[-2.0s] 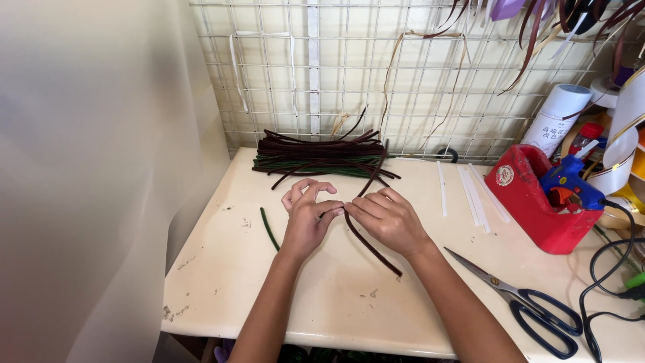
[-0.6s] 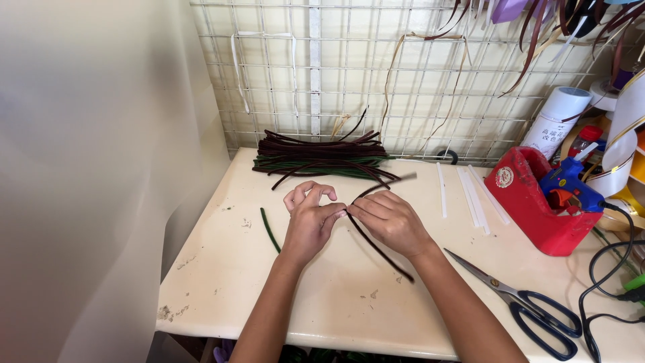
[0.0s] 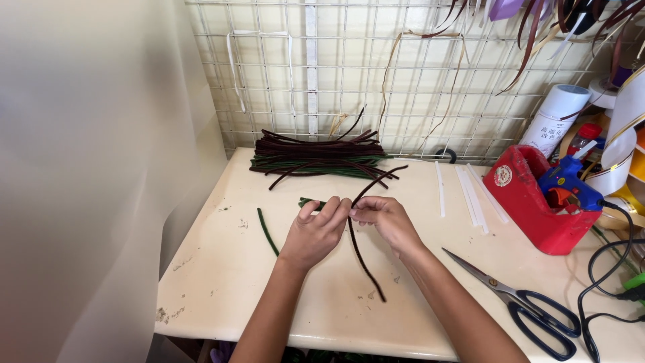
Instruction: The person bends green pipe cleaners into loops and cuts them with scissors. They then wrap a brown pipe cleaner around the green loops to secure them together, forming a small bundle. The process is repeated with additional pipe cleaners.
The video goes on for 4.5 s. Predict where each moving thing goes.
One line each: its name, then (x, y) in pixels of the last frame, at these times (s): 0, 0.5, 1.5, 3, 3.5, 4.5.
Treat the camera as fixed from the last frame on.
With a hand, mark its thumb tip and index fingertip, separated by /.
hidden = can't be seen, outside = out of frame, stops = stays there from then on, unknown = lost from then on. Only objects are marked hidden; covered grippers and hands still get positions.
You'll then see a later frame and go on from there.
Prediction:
bundle of green pipe cleaner loops with brown pipe cleaner tie: (350, 210) (345, 186) (345, 209) (340, 213) stops
left hand: (337, 209)/(343, 213) (311, 185)/(297, 169) (342, 209)/(342, 212) (333, 214)/(333, 216) (330, 215)/(331, 217) (333, 212)/(332, 223)
right hand: (353, 213)/(351, 214) (358, 195)/(357, 192) (359, 201)/(355, 176) (364, 196)/(362, 200) (364, 211)/(362, 205) (377, 182)/(366, 184)

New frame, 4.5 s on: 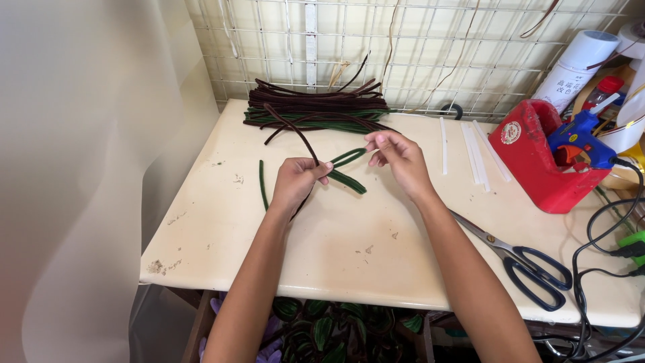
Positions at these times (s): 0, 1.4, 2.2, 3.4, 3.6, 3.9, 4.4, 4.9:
bundle of green pipe cleaner loops with brown pipe cleaner tie: (337, 168) (333, 161) (342, 167) (325, 146) (332, 151) (333, 154) (332, 158) (343, 183)
left hand: (331, 168)/(329, 179) (326, 162)/(327, 165) (337, 173)/(335, 173) (317, 150)/(319, 153) (325, 151)/(327, 156) (324, 155)/(323, 159) (324, 159)/(323, 162) (336, 176)/(337, 176)
right hand: (379, 136)/(367, 138) (350, 172)/(350, 165) (363, 156)/(366, 167) (354, 153)/(348, 178) (353, 155)/(348, 173) (355, 159)/(356, 170) (363, 165)/(363, 169) (347, 181)/(342, 189)

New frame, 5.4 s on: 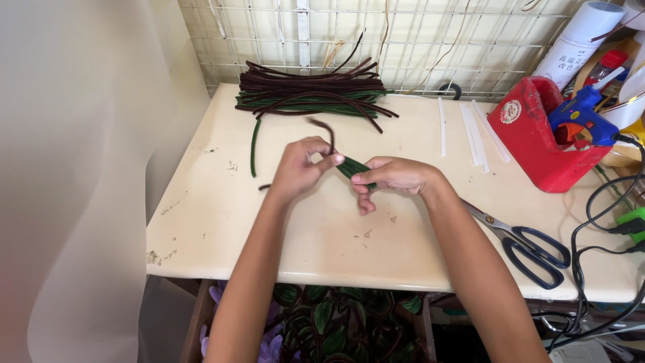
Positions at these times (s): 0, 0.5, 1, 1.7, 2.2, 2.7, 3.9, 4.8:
bundle of green pipe cleaner loops with brown pipe cleaner tie: (349, 166) (350, 171) (355, 160) (358, 160) (361, 158) (360, 159) (355, 170) (337, 206)
left hand: (342, 159)/(339, 159) (342, 165)/(340, 167) (338, 154)/(344, 149) (343, 158)/(347, 153) (351, 159)/(354, 148) (350, 160)/(355, 149) (336, 173)/(341, 160) (322, 222)/(332, 217)
right hand: (351, 177)/(364, 198) (354, 183)/(339, 183) (357, 162)/(363, 180) (363, 164)/(373, 182) (367, 160)/(368, 183) (366, 162)/(369, 184) (366, 168)/(351, 165) (325, 213)/(313, 198)

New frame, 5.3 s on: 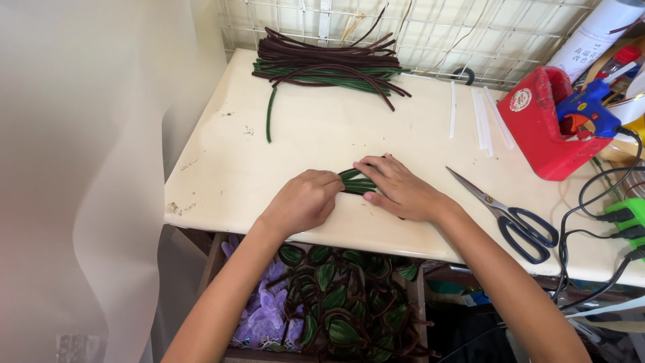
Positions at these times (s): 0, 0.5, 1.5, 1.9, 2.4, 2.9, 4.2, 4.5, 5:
left hand: (334, 194)/(343, 188) (348, 200)/(358, 191) (349, 203)/(358, 195) (348, 202)/(358, 193) (350, 203)/(360, 194) (350, 204)/(360, 194) (345, 200)/(356, 192) (353, 203)/(360, 192) (344, 205)/(356, 191)
right hand: (362, 195)/(356, 169) (368, 176)/(364, 170) (373, 175)/(372, 170) (375, 174)/(373, 173) (373, 170)/(373, 171) (370, 163)/(365, 159) (375, 186)/(373, 184) (369, 193)/(365, 188) (375, 202)/(380, 203)

